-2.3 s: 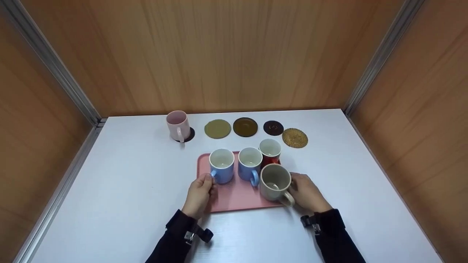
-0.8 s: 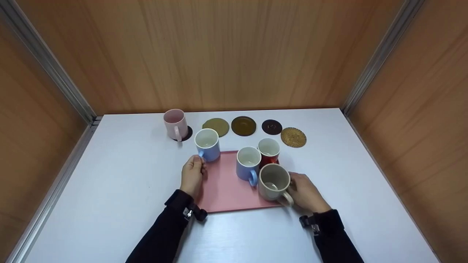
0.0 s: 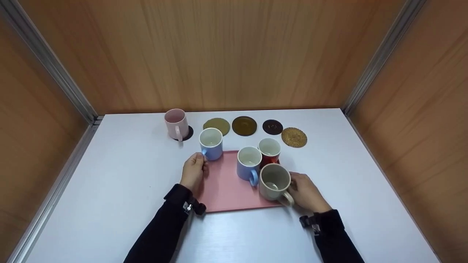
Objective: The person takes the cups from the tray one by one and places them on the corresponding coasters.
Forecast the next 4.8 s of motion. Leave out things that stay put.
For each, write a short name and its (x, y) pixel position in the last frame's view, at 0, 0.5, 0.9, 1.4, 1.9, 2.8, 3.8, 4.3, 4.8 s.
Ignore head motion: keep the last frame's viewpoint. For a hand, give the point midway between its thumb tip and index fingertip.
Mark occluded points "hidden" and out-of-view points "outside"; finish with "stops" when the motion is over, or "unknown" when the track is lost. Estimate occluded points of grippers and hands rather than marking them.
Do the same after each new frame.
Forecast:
light blue mug: (211, 144) (212, 143) (211, 143) (216, 113) (214, 113) (218, 117) stops
left hand: (200, 157) (202, 153) (203, 151) (206, 126) (207, 120) (212, 122) (217, 155) (217, 207) (252, 178)

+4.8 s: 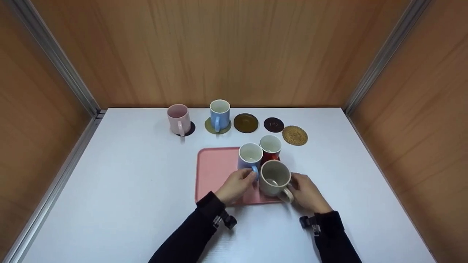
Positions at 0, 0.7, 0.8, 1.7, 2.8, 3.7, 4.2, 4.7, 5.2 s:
light blue mug: (250, 159) (240, 147) (244, 133) (250, 113) (246, 115) stops
large beige mug: (275, 178) (275, 178) (275, 178) (275, 178) (275, 178) (275, 178) (277, 181) (309, 121) (280, 115)
left hand: (253, 173) (226, 150) (230, 139) (242, 120) (241, 123) (189, 168) (204, 199) (203, 203) (203, 202)
right hand: (282, 180) (282, 180) (282, 180) (281, 181) (282, 180) (285, 186) (287, 195) (315, 137) (285, 122)

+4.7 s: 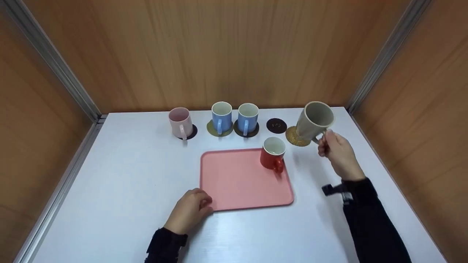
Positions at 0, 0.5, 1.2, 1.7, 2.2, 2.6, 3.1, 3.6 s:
large beige mug: (314, 121) (283, 116) (277, 117) stops
red mug: (273, 153) (273, 153) (273, 153) (273, 153) (272, 153) (279, 155) (318, 134) (302, 127)
right hand: (320, 138) (288, 123) (283, 127) (278, 170) (272, 167) (287, 165) (318, 145) (304, 134)

